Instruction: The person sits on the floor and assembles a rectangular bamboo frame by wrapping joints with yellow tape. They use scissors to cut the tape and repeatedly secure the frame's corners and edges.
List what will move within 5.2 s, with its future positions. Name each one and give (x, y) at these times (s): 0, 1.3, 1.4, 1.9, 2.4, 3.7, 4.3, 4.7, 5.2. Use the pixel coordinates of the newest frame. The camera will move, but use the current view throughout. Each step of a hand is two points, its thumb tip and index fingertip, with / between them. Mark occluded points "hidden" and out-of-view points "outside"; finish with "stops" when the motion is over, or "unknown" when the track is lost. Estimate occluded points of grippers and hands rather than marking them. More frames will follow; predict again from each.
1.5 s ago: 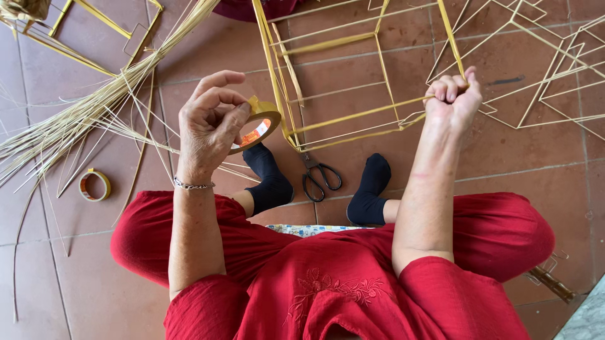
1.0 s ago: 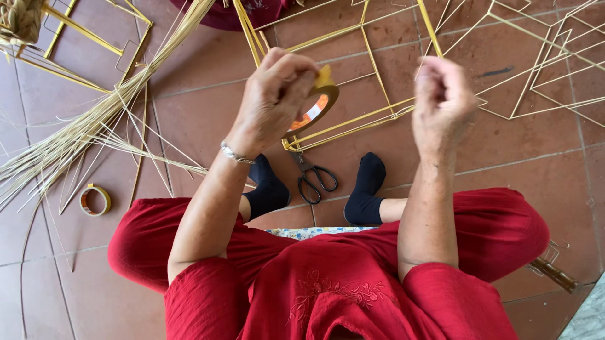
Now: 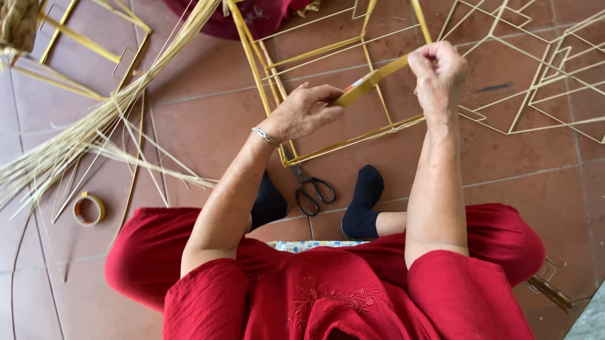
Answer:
large yellow tape roll: (326, 104) (237, 89) (222, 96) (231, 85) hidden (216, 125) (233, 126) (245, 127) (252, 131)
yellow-taped rectangular frame: (336, 66) (336, 66) (336, 66) (333, 66) (333, 73) (317, 81) (297, 95) (286, 99) (276, 106)
left hand: (340, 112)/(341, 94) (258, 61)/(241, 71) (255, 74)/(228, 77) (260, 76)/(245, 68) (267, 82)/(256, 79) (260, 94)/(256, 93) (274, 93)/(261, 79) (260, 96)/(257, 88) (269, 98)/(266, 92)
right hand: (413, 57)/(417, 58) (436, 16)/(446, 9) (435, 16)/(445, 9) (436, 16)/(435, 9) (412, 33)/(414, 28) (305, 66)/(309, 67) (316, 80)/(311, 56) (251, 70)/(261, 72) (251, 68)/(261, 72)

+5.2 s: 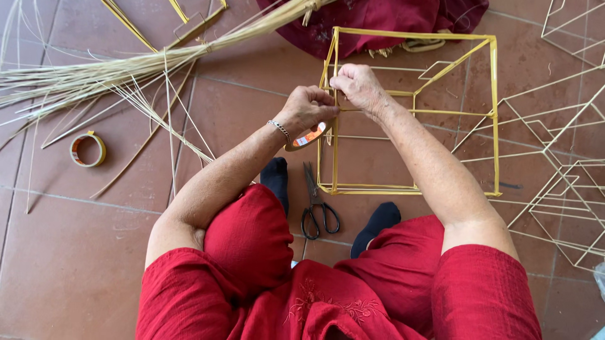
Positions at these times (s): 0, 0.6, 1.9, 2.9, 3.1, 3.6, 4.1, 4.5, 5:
large yellow tape roll: (306, 132) (304, 122) (444, 100) (326, 24) (306, 35) (311, 36) (300, 25) (288, 83) (305, 92)
yellow-taped rectangular frame: (411, 111) (407, 107) (426, 102) (418, 108) (414, 111) (421, 113) (418, 107) (426, 111) (442, 115)
left hand: (337, 111)/(334, 105) (299, 115)/(304, 126) (470, 78)/(450, 94) (364, 16)/(345, 13) (341, 41)/(322, 17) (348, 47)/(346, 28) (353, 55)/(347, 45) (342, 97)/(339, 96) (355, 103)/(352, 101)
right hand: (332, 81)/(337, 87) (328, 105)/(341, 101) (477, 134)/(471, 138) (470, 144)/(469, 151) (467, 145)/(467, 151) (469, 148)/(477, 150) (446, 136)/(459, 142) (466, 117)/(472, 121) (395, 109)/(398, 111)

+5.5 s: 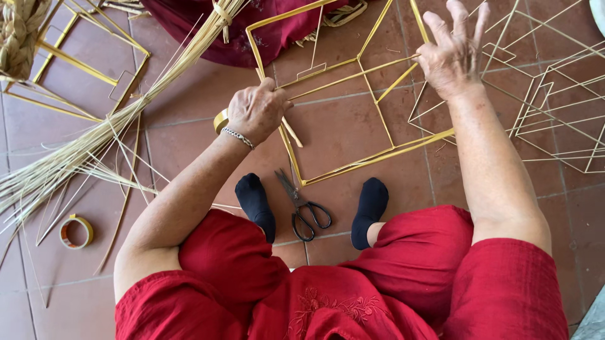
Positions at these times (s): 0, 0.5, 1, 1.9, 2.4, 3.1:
large yellow tape roll: (233, 120) (260, 129) (266, 131) (332, 74) (320, 88) (210, 106)
yellow-taped rectangular frame: (350, 80) (357, 78) (345, 76) (316, 95) (326, 96) (334, 95)
left hand: (289, 107)/(277, 106) (276, 106)/(260, 73) (263, 119)/(265, 128) (316, 60)/(334, 60) (328, 63)/(322, 77) (255, 98)/(217, 89)
right hand: (425, 62)/(428, 60) (296, 101)/(292, 90) (281, 106)/(289, 102) (398, 60)/(398, 63) (406, 81)/(410, 80) (407, 80)/(414, 68)

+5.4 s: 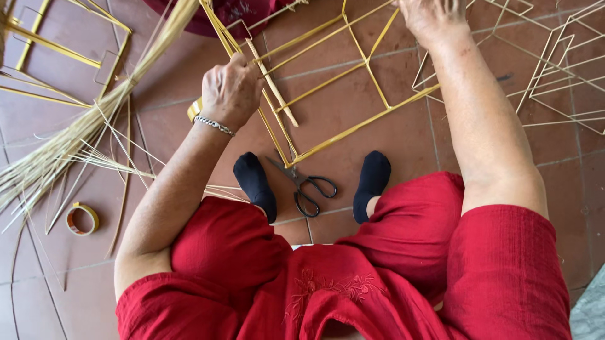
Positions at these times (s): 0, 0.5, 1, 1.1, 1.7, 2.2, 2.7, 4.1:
large yellow tape roll: (206, 109) (230, 102) (249, 98) (249, 97) (236, 108) (237, 106) (242, 107) (252, 167)
yellow-taped rectangular frame: (326, 59) (343, 65) (358, 71) (352, 66) (338, 51) (332, 40) (328, 42) (338, 80)
black-handled scissors: (302, 184) (302, 184) (305, 190) (306, 188) (305, 196) (284, 138) (258, 120) (311, 191)

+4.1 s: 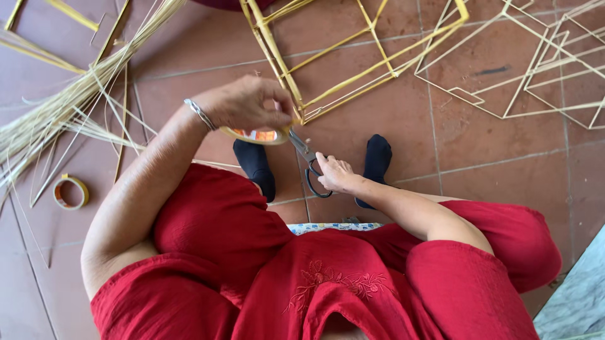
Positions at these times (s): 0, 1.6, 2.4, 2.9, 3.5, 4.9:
large yellow tape roll: (255, 128) (220, 7) (184, 53) (198, 94) (202, 130) (314, 79)
yellow-taped rectangular frame: (354, 38) (350, 47) (335, 27) (353, 29) (293, 29) (350, 24)
left hand: (288, 121)/(290, 116) outside outside (220, 59)/(225, 63) (232, 108)/(230, 112) (342, 44)/(340, 37)
right hand: (319, 178)/(319, 155) (443, 42)/(443, 37) (470, 16)/(433, 40) (290, 62)/(296, 49) outside (400, 52)/(396, 41)

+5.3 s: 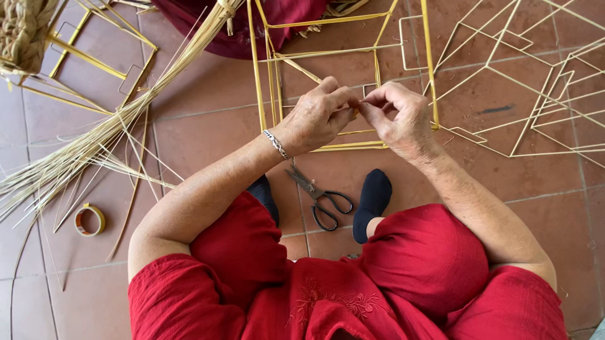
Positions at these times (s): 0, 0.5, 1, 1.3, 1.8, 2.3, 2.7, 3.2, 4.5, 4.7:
large yellow tape roll: (326, 115) (345, 78) (344, 68) (342, 73) (343, 73) (349, 67) (272, 61) (213, 88) (204, 88) (209, 95)
yellow-taped rectangular frame: (345, 66) (332, 71) (332, 73) (331, 74) (331, 71) (339, 71) (336, 72) (337, 69) stops
left hand: (353, 114)/(357, 103) (340, 80)/(343, 79) (350, 62)/(349, 61) (350, 67)/(348, 64) (348, 71)/(347, 68) (347, 55)/(347, 56) (279, 27)/(279, 41) (256, 77)/(224, 70) (259, 74)/(256, 75) (263, 79)/(263, 79)
right hand: (362, 105)/(366, 102) (407, 54)/(416, 57) (412, 50)/(413, 55) (407, 52)/(413, 50) (405, 50)/(407, 52) (399, 54)/(402, 57) (393, 54)/(400, 59) (394, 52)/(400, 56) (388, 45)/(393, 53) (369, 40)/(374, 48)

